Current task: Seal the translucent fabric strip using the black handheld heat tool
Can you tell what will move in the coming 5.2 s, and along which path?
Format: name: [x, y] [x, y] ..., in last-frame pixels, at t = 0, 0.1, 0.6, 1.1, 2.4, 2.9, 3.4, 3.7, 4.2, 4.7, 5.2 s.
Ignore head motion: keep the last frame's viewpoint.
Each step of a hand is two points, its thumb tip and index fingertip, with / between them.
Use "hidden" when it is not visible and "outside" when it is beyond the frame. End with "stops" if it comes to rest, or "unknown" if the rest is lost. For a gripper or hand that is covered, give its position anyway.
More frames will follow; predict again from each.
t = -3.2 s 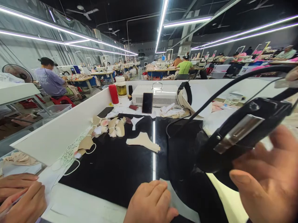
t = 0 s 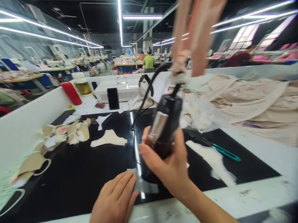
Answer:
black handheld heat tool: [164, 127] [174, 132] [181, 142] [183, 143] [183, 139] [185, 140] [185, 142] [186, 141] [191, 147] [172, 147] [137, 140]
translucent fabric strip: [136, 182] [135, 182] [131, 176] [129, 174] [131, 172] [131, 171] [131, 171] [130, 171] [134, 174] [139, 178] [136, 187]
right hand: [136, 145]/[152, 123] [144, 147]/[159, 130] [151, 154]/[166, 143] [154, 158]/[166, 142] [152, 157]/[168, 147] [153, 155]/[169, 146] [154, 155]/[168, 147] [156, 154]/[170, 145] [160, 163]/[171, 142] [156, 150]/[166, 126] [112, 160]/[125, 147]

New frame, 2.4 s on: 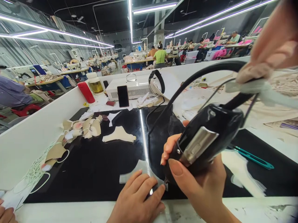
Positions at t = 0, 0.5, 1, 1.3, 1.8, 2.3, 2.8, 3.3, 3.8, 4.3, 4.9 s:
black handheld heat tool: [205, 141] [207, 142] [207, 144] [208, 144] [216, 152] [190, 149] [149, 139] [148, 143] [146, 143] [145, 144] [143, 148]
translucent fabric strip: [142, 169] [141, 168] [141, 169] [141, 169] [145, 172] [150, 177] [147, 185] [143, 188] [141, 190] [140, 192] [141, 197]
left hand: [163, 199]/[163, 187] [162, 198]/[161, 184] [162, 197]/[162, 186] [162, 197]/[162, 186] [164, 203]/[162, 188] [127, 186]/[129, 182] [127, 191]/[130, 190] [126, 195]/[129, 191] [125, 203]/[130, 194] [124, 205]/[130, 196] [124, 199]/[128, 188]
right hand: [166, 157]/[185, 149] [167, 155]/[186, 147] [167, 156]/[184, 148] [170, 155]/[187, 146] [174, 164]/[189, 143] [170, 151]/[182, 125] [124, 157]/[136, 145] [121, 165]/[134, 149] [119, 167]/[131, 150] [119, 164]/[131, 136] [117, 169]/[129, 139]

